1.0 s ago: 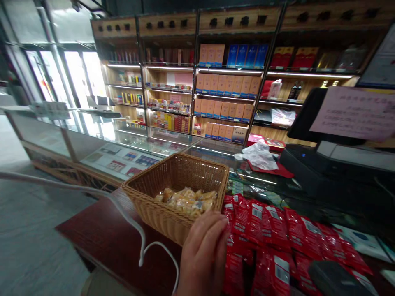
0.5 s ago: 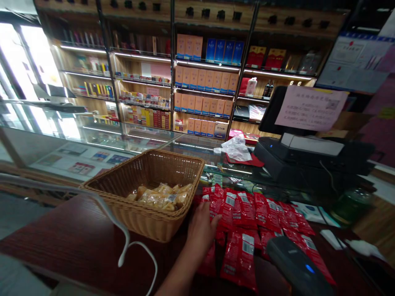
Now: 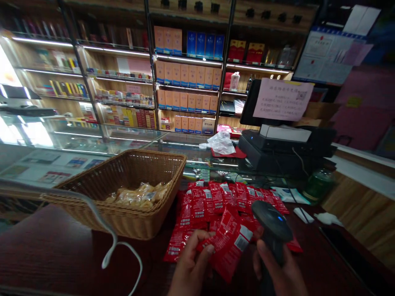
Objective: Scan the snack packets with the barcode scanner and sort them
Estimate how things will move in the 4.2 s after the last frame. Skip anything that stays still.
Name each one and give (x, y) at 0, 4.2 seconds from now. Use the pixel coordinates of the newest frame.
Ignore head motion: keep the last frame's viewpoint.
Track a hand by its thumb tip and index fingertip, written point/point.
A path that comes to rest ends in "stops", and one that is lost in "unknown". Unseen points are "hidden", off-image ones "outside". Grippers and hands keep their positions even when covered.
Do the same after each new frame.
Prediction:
red snack packet: (229, 243) (157, 179)
left hand: (212, 243)/(211, 245) (241, 236)/(238, 226)

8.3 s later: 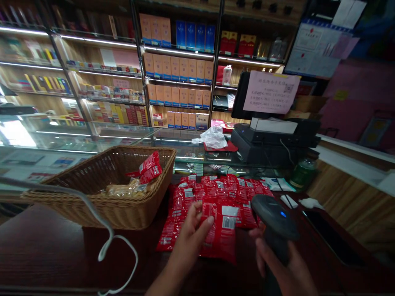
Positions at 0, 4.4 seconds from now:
red snack packet: (219, 232) (158, 170)
left hand: (214, 216)/(209, 206) (220, 193)/(219, 196)

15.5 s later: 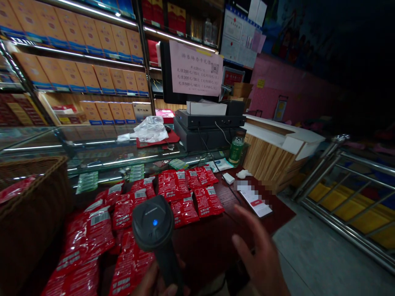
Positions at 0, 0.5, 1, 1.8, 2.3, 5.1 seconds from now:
black handheld barcode scanner: hidden hidden (211, 229) (202, 226) (195, 224) hidden
red snack packet: (173, 184) (173, 184) (173, 184) (170, 186) outside outside

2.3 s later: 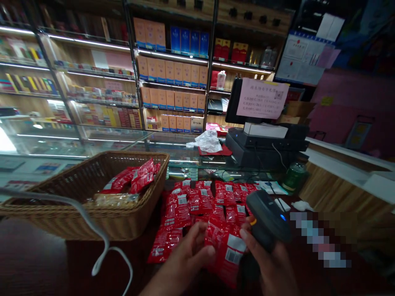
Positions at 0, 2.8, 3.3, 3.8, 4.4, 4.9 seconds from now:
black handheld barcode scanner: (268, 225) hidden hidden (301, 295) outside outside
red snack packet: (225, 249) (145, 190) stops
left hand: (216, 246)/(214, 242) (122, 244)/(120, 228) (124, 237)/(123, 226) (125, 238)/(125, 227) (127, 236)/(124, 230) (128, 236)/(129, 224)

